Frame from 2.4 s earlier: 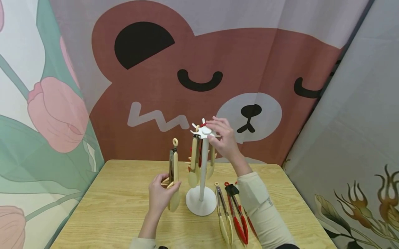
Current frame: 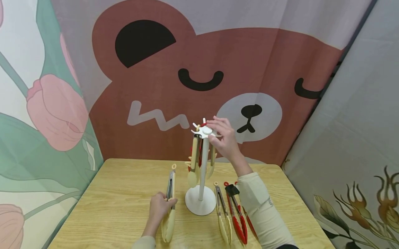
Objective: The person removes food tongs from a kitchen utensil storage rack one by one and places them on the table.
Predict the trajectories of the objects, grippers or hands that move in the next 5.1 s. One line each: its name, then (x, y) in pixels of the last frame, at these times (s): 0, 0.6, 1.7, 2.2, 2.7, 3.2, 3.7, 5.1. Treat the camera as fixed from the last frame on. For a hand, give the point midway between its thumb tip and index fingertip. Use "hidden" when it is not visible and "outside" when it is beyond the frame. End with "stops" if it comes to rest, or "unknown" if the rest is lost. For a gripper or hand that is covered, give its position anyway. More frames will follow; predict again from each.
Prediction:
cream silicone-tipped tongs: (170, 201) (170, 205) (173, 211) (171, 212) (172, 213) (173, 213) (174, 213) (176, 213)
left hand: (173, 201) (174, 206) (176, 210) (175, 211) (176, 212) (177, 212) (178, 212) (181, 210)

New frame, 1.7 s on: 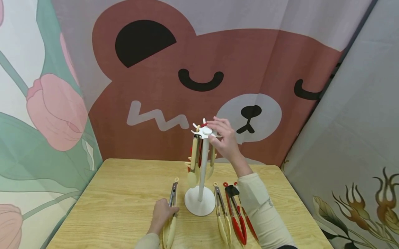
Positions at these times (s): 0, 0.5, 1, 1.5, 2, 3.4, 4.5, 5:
left hand: (176, 210) (175, 212) (175, 212) (176, 213) (177, 212) (180, 210) (183, 185) (190, 175)

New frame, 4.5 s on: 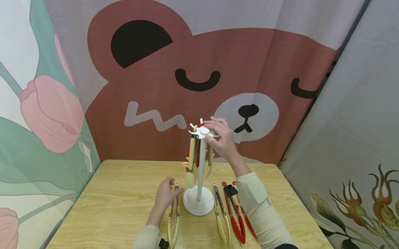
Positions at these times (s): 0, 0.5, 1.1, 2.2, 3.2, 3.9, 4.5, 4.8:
cream silicone-tipped tongs: (191, 158) (191, 158) (191, 158) (191, 159) (186, 159) (186, 160) (185, 157) (182, 156)
left hand: (181, 185) (188, 175) (191, 166) (191, 165) (187, 166) (187, 165) (185, 163) (184, 162)

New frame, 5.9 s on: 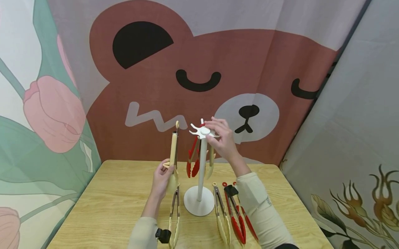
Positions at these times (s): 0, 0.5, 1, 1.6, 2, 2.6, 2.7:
cream silicone-tipped tongs: (173, 157) (168, 162) (165, 169) (160, 177) (160, 180) (159, 189) hidden
left hand: (174, 162) (170, 168) (166, 173) (160, 178) (160, 183) (160, 191) unknown

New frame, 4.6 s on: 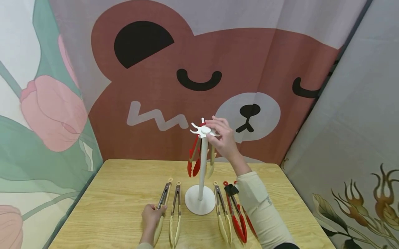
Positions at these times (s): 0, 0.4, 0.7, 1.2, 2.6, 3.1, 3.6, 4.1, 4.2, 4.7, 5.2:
left hand: (162, 209) (162, 210) (162, 210) (163, 211) (165, 208) (165, 205) (166, 202) stops
right hand: (208, 130) (207, 130) (207, 129) (207, 130) (211, 128) (210, 129) (212, 129) (213, 129) (214, 129) (215, 129) (219, 128)

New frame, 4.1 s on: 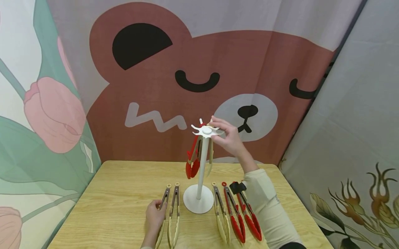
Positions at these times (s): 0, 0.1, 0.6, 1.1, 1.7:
right hand: (213, 130) (213, 130) (214, 130) (218, 129) (219, 123)

